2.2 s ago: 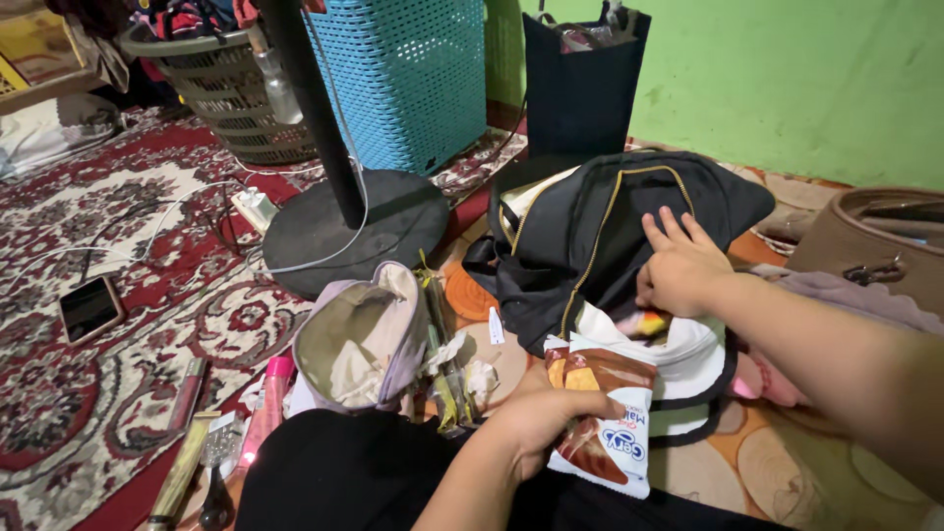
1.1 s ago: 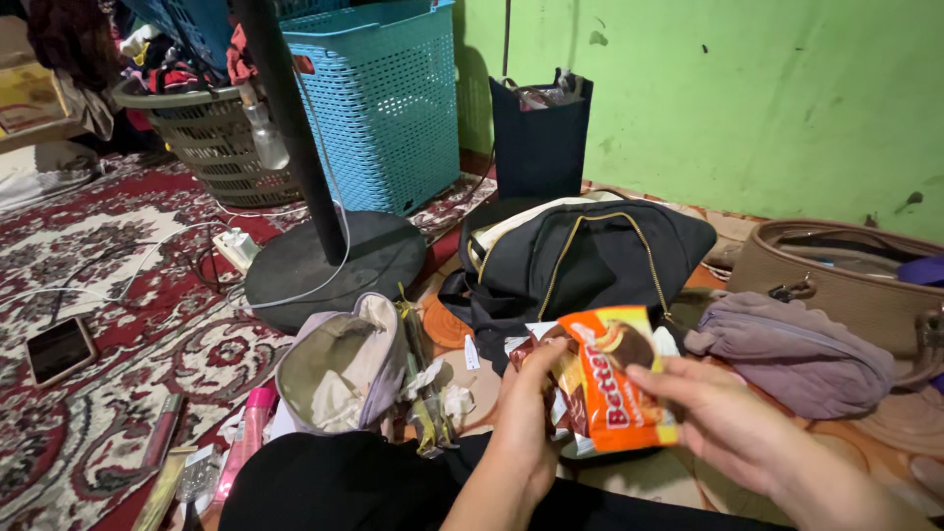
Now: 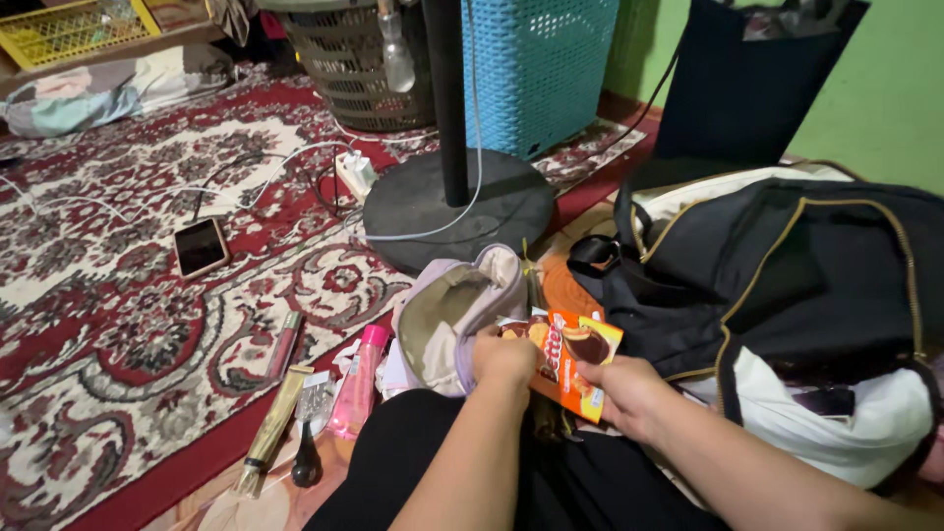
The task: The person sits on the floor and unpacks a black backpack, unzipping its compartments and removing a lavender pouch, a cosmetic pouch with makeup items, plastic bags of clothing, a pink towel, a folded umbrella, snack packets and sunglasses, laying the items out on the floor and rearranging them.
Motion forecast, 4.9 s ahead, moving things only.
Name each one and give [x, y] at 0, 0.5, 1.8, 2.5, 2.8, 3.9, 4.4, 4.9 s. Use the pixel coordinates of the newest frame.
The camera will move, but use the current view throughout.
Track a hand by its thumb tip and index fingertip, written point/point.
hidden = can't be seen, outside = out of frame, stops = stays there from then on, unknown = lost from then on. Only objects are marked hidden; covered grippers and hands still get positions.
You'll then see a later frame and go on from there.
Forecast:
white and brown Gery snack packets: [522, 339] [545, 373] stops
orange Better snack packet: [577, 364] hidden [600, 390] stops
sunglasses with cream arms: hidden hidden [860, 342] [735, 266] [663, 270] [611, 307] [658, 296] [680, 300]
left hand: [536, 354]/[505, 330] [633, 323]/[616, 306] [810, 335]/[777, 259] [654, 302]/[625, 228] [575, 278]/[562, 235] [514, 229]/[615, 287] [608, 304]/[603, 258] [623, 299]/[618, 267]
right hand: [580, 363]/[571, 360] [748, 337]/[729, 330] outside [826, 309]/[823, 239] [737, 297]/[743, 252] [724, 294]/[717, 238] [730, 286]/[720, 265] [758, 294]/[767, 271]

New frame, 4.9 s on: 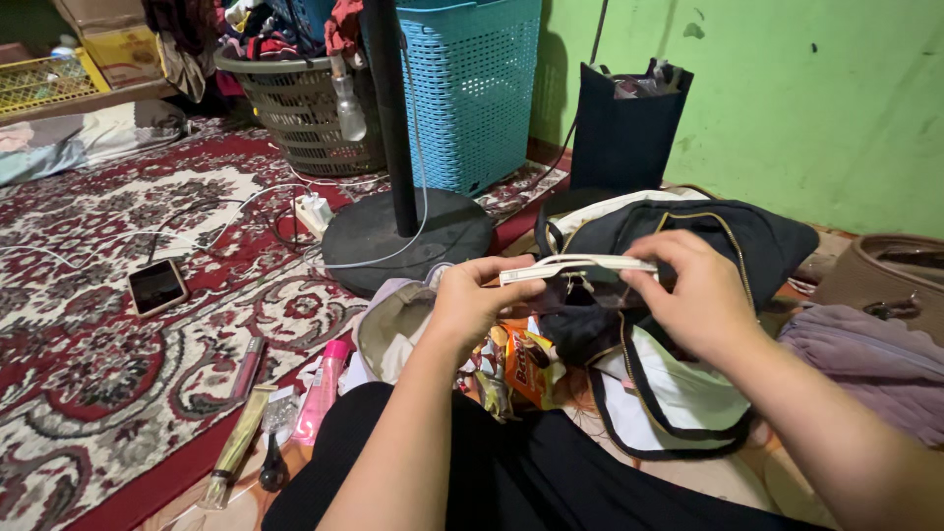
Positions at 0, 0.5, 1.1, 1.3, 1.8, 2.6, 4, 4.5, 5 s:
black backpack with gold zippers: [671, 302] [671, 302] [671, 302] [671, 302] [671, 302] [671, 302] [671, 302] [671, 302] [671, 281]
sunglasses with cream arms: [578, 283] [602, 279] [622, 277] [615, 271] [608, 267] [529, 236] [441, 343] [429, 341] [429, 341]
left hand: [536, 285]/[534, 263] [560, 275]/[547, 264] [570, 285]/[560, 272] [552, 235]/[550, 233] [549, 246]/[510, 223] [439, 242]/[486, 235] [372, 297]/[374, 310] [577, 254]/[566, 248] [671, 349]/[666, 320]
right hand: [628, 272]/[634, 256] [659, 265]/[666, 260] [700, 231]/[693, 236] [704, 245]/[693, 246] [697, 251]/[691, 248] [603, 270]/[622, 233] [499, 354]/[497, 315] [670, 284]/[664, 278] [686, 342]/[681, 337]

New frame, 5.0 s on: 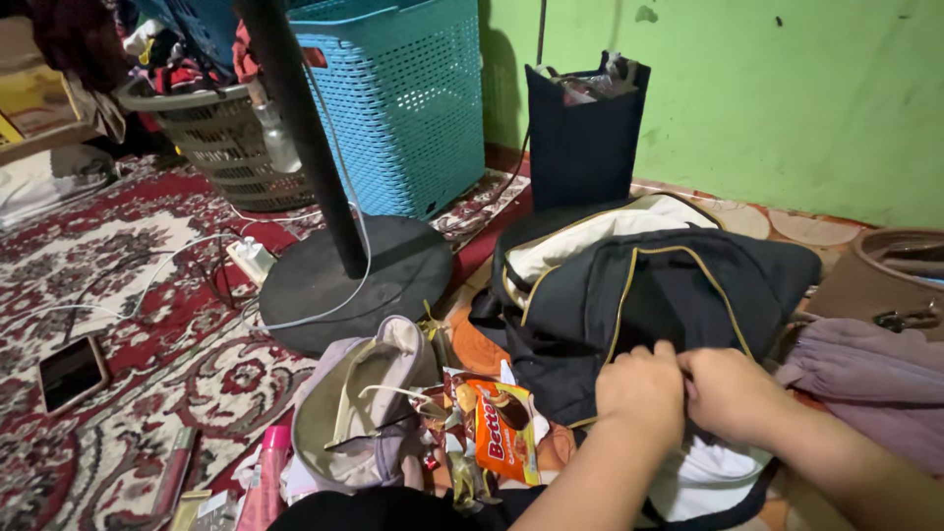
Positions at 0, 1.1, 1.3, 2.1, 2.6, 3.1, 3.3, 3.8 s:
black backpack with gold zippers: [656, 317] [655, 326] [650, 319] [652, 319] [663, 326] [665, 334] [658, 337] [643, 320]
left hand: [666, 401]/[657, 365] [675, 427]/[597, 336] [666, 416]/[604, 379] [632, 296]/[624, 225] [630, 308]/[625, 238] [688, 445]/[670, 355] [630, 494]/[682, 424] [583, 276]/[573, 264]
right hand: [682, 388]/[675, 381] [704, 376]/[682, 316] [704, 338]/[656, 307] [624, 386]/[646, 343] [613, 401]/[600, 382] [697, 385]/[679, 368] [769, 362]/[747, 355] [775, 411]/[769, 402]

